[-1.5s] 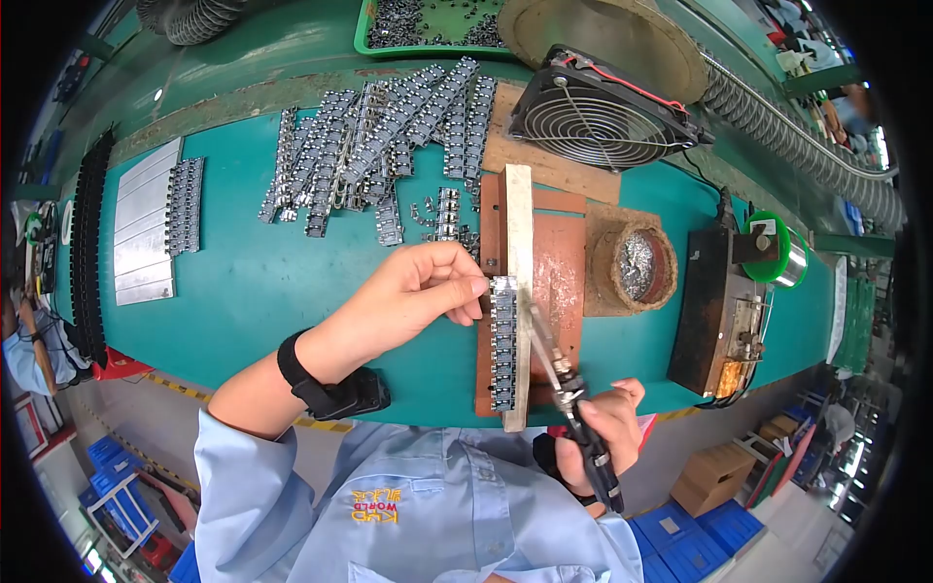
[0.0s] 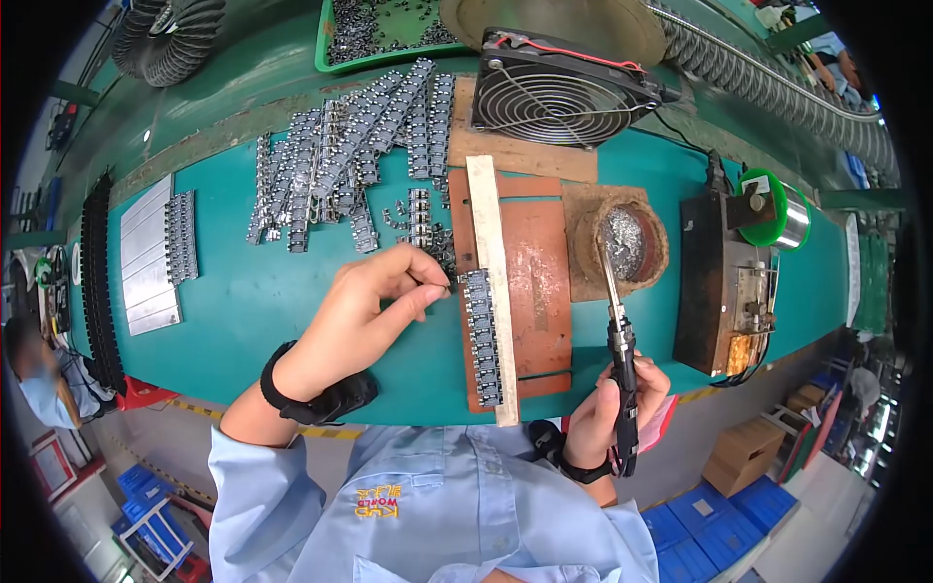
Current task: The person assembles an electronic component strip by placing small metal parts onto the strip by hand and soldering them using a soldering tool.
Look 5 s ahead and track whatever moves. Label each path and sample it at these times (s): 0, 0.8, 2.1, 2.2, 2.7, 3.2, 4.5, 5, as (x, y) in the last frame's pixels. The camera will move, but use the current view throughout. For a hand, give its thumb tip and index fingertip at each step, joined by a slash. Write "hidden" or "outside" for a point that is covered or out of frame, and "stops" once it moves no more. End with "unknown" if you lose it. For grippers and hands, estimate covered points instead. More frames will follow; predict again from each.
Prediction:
black-handled soldering iron: (622, 357) (620, 360) (618, 362) (616, 362) (550, 395) (547, 392) (593, 357) (592, 360)
left hand: (437, 296)/(437, 289) (455, 299)/(456, 273) (458, 295)/(457, 309) stops
right hand: (603, 388)/(637, 363) (599, 389)/(635, 360) (600, 396)/(631, 361) (597, 400)/(630, 363) (539, 426)/(566, 395) (537, 425)/(564, 393) (580, 398)/(611, 363) (575, 399)/(606, 363)

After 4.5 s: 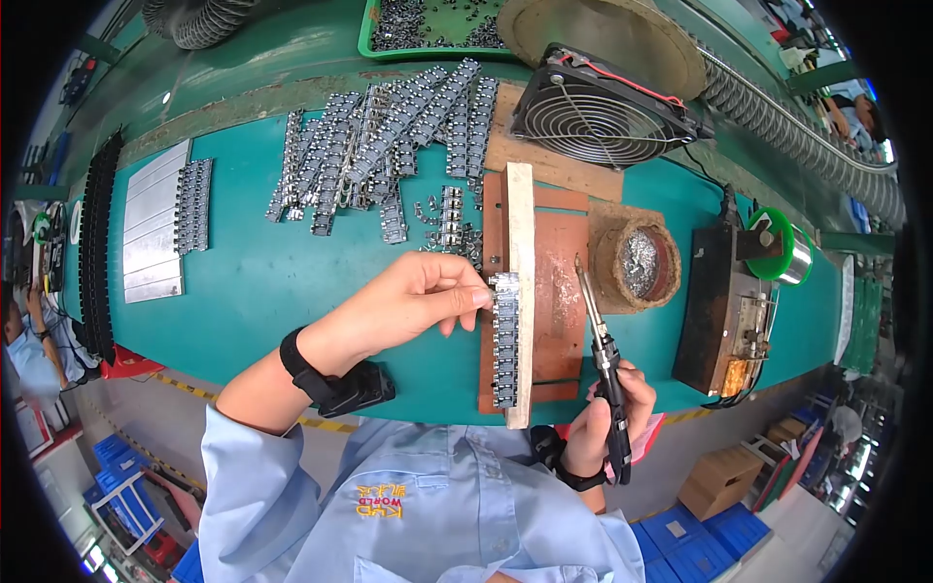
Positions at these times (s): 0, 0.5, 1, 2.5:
small metal part: hidden hidden (476, 274) (493, 309)
left hand: (487, 295)/(487, 311) (451, 275)/(452, 266) (457, 281)/(461, 271) (487, 307)/(487, 281)

